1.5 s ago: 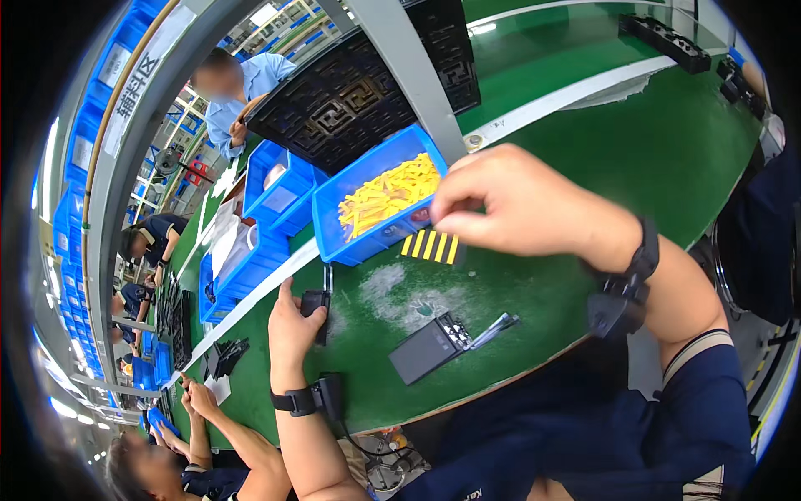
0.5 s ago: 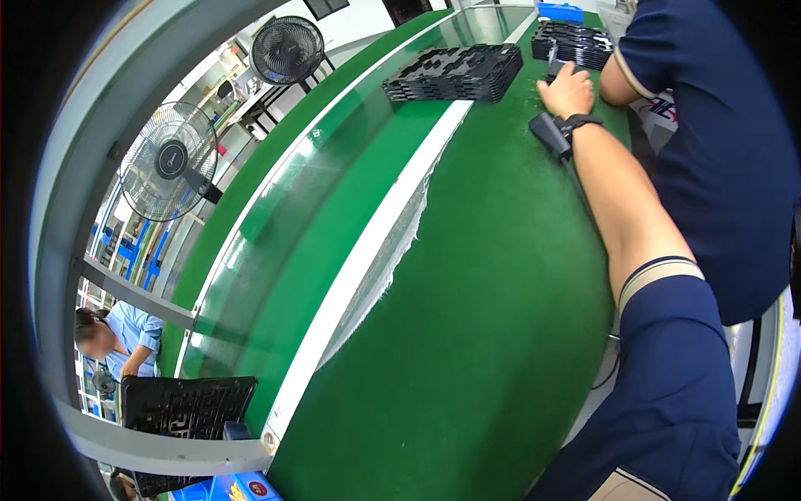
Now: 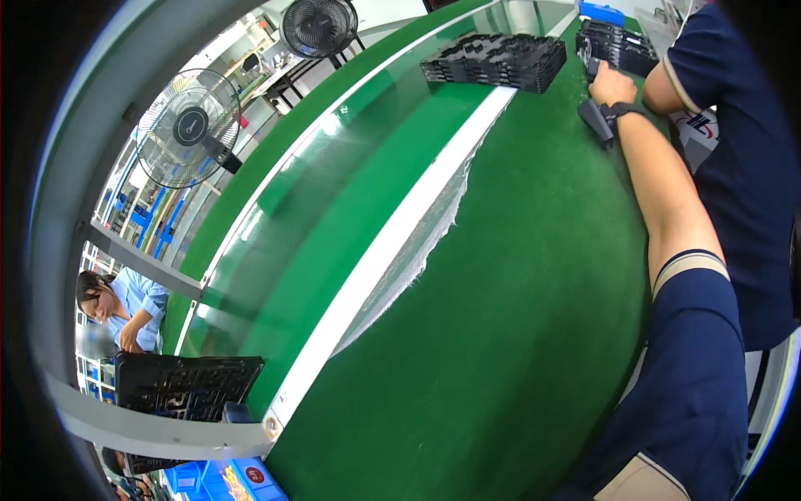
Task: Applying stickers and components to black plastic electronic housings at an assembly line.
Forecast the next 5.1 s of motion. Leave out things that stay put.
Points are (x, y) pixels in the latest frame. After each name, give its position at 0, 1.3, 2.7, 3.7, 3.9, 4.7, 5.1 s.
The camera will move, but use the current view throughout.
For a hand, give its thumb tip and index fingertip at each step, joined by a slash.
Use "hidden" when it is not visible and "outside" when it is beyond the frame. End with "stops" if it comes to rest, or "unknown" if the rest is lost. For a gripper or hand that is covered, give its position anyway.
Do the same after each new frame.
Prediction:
stack of black plastic trays: (493, 63) (493, 63) (493, 63) (498, 198) (493, 350) outside outside
bunch of black housings with cables: (592, 69) outside hidden hidden hidden outside outside
right hand: (600, 74)/(604, 71) outside (521, 143)/(526, 115) (568, 245)/(584, 242) (611, 355)/(637, 319) outside outside

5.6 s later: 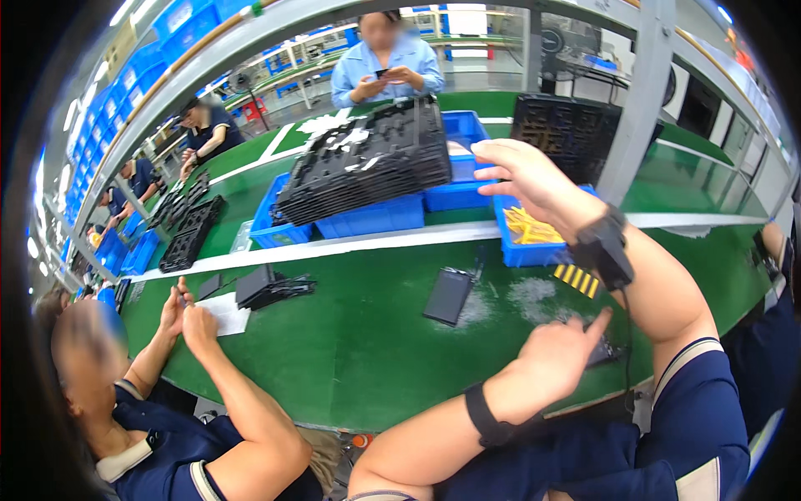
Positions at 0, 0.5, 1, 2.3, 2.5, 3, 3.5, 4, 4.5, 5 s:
yellow and black striped sticker sheet: (577, 279) (577, 279) (570, 276) (600, 274) (608, 272) (587, 268) (582, 243) (606, 237) (656, 242) (619, 283)
flat black housing with cable: hidden hidden (573, 347) (573, 347) (573, 347) (573, 347) (573, 347) (573, 347) (584, 329) (575, 307)
left hand: (564, 359)/(601, 308) (589, 368)/(586, 293) (545, 284)/(542, 260) (536, 291)/(539, 268) (538, 293)/(541, 271) (554, 285)/(553, 274) (556, 280)/(551, 270) (525, 306)/(517, 291) (591, 344)/(580, 301) (573, 288)/(572, 273)
right hand: (478, 147)/(471, 153) (613, 242)/(613, 241) (571, 296)/(584, 279) (595, 285)/(600, 270) (606, 287)/(609, 274) (577, 285)/(577, 259) (578, 265)/(575, 268) (586, 250)/(580, 236) (632, 244)/(635, 232) (595, 283)/(600, 264)

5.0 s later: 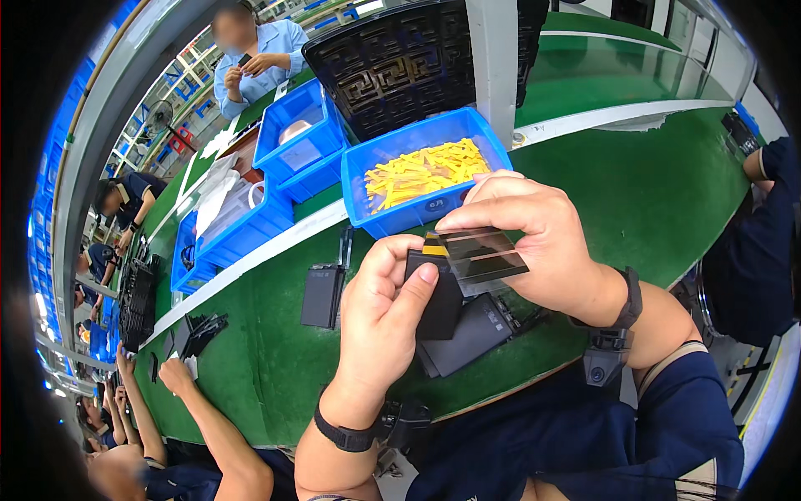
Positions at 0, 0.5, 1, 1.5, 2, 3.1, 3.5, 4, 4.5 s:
yellow and black striped sticker sheet: (481, 254) (473, 266) (458, 274) (452, 302) (492, 262) (456, 232) (451, 258) (463, 202) (465, 235)
flat black housing with cable: (433, 294) (431, 295) (428, 293) (418, 280) (416, 275) (323, 293) (316, 296) stops
flat black housing with cable: (468, 336) (468, 336) (468, 336) (468, 336) (468, 336) (468, 336) (468, 336) (468, 336) (434, 286)
left hand: (430, 265)/(428, 243) (435, 267)/(432, 245) (426, 265)/(419, 240) (415, 261)/(401, 232) (416, 265)/(401, 235) (301, 253)/(301, 251) (418, 270)/(414, 235) (425, 283)/(408, 263) (457, 283)/(434, 250)
right hand: (456, 253)/(451, 227) (454, 255)/(450, 230) (469, 242)/(463, 225) (457, 267)/(448, 264) (471, 247)/(463, 228) (449, 249)/(456, 238) (448, 279)/(453, 268) (452, 210)/(443, 195) (461, 230)/(455, 215)

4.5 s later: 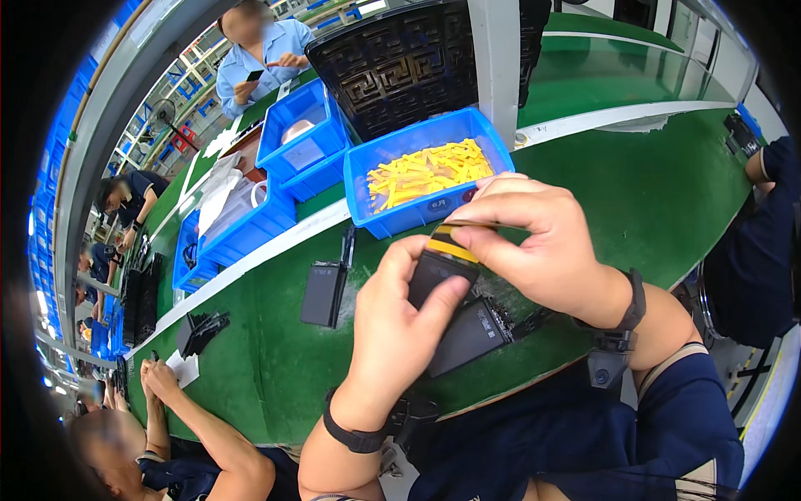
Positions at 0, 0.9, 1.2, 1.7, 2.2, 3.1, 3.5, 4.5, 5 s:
yellow and black striped sticker sheet: (469, 234) (473, 242) (451, 270) (471, 252) (466, 209) (464, 211) (454, 246) (476, 219) (458, 241)
flat black housing with cable: (438, 286) (445, 295) (428, 288) (421, 283) (416, 279) (323, 292) (308, 300) stops
flat black housing with cable: (468, 336) (468, 336) (468, 336) (468, 336) (468, 336) (468, 336) (468, 336) (454, 301) (442, 298)
left hand: (460, 282)/(438, 249) (441, 267)/(434, 247) (426, 259)/(418, 239) (420, 261)/(406, 233) (411, 254)/(405, 229) (301, 253)/(299, 249) (418, 269)/(412, 230) (485, 312)/(445, 266) (452, 275)/(439, 252)
right hand: (466, 230)/(459, 215) (463, 246)/(469, 235) (475, 248)/(469, 245) (465, 254)/(464, 245) (466, 225)/(462, 202) (458, 232)/(458, 213) (451, 273)/(438, 252) (473, 223)/(467, 207) (458, 241)/(452, 230)

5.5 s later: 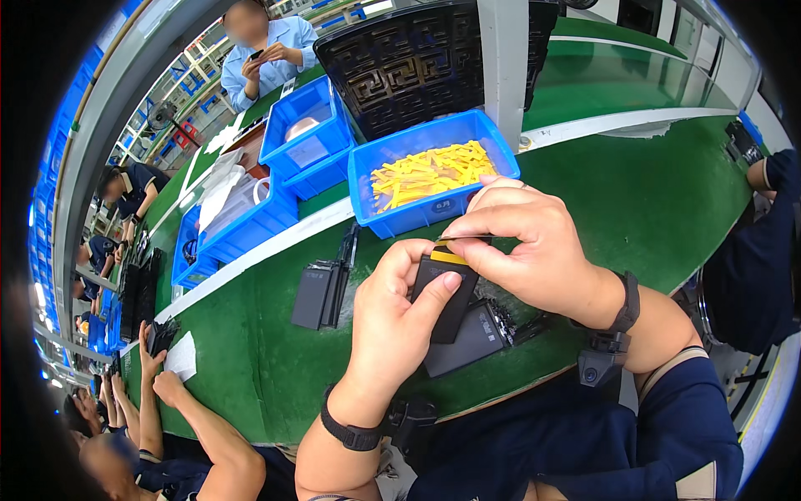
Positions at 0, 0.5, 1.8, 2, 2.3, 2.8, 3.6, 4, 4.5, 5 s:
yellow and black striped sticker sheet: (461, 242) (452, 236) (458, 223) (459, 227) (457, 258) (456, 237) (448, 242) (446, 247) (447, 237) (450, 251)
flat black housing with cable: (444, 298) (429, 292) (428, 284) (433, 284) (406, 281) (311, 296) stops
left hand: (455, 274)/(442, 254) (437, 267)/(428, 245) (427, 260)/(418, 233) (434, 259)/(421, 236) (398, 248)/(393, 236) (397, 261)/(390, 234) (428, 259)/(422, 230) (427, 256)/(424, 237) (426, 260)/(416, 224) (429, 267)/(419, 225)
right hand: (462, 245)/(458, 233) (469, 253)/(469, 238) (472, 233)/(466, 213) (468, 234)/(472, 221) (465, 258)/(475, 251) (457, 257)/(459, 245) (452, 259)/(450, 242) (447, 245)/(442, 234) (453, 225)/(450, 223) (456, 242)/(449, 234)

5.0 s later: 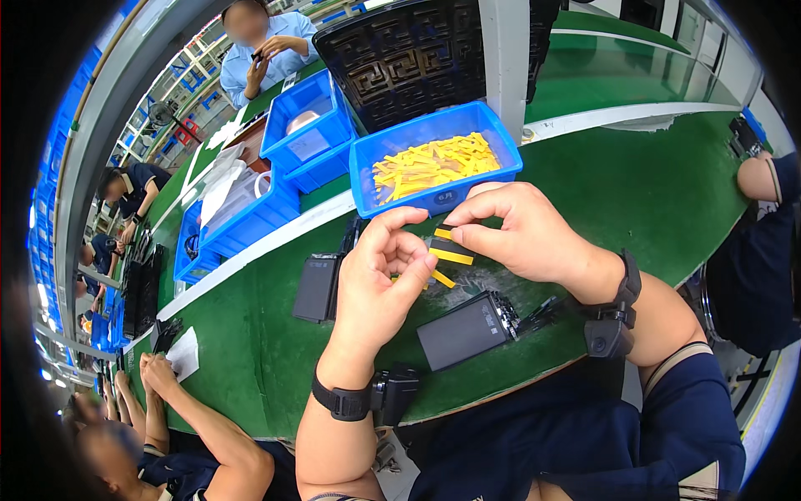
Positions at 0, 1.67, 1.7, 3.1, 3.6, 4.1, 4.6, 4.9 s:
yellow and black striped sticker sheet: (453, 243) (463, 210) (462, 211) (460, 233) (474, 232) (440, 238) (452, 228) (457, 224)
flat black housing with cable: (461, 332) (461, 332) (461, 332) (448, 288) (453, 290) (438, 279) (429, 267) (433, 270)
small yellow backing strip: (442, 278) (422, 281) (423, 286) hidden hidden hidden hidden hidden
left hand: (432, 259)/(421, 217) (418, 266)/(403, 263) (414, 267)/(400, 264) (458, 264)/(445, 244) (460, 265)/(452, 246) (435, 250)/(429, 231) (431, 251)/(417, 226) (430, 249)/(420, 220)
right hand: (459, 233)/(451, 225) (459, 205)/(461, 198) (458, 206)/(460, 199) (463, 235)/(456, 224) (462, 245)/(463, 225) (478, 225)/(473, 216) (470, 240)/(467, 236) (469, 230)/(467, 220)

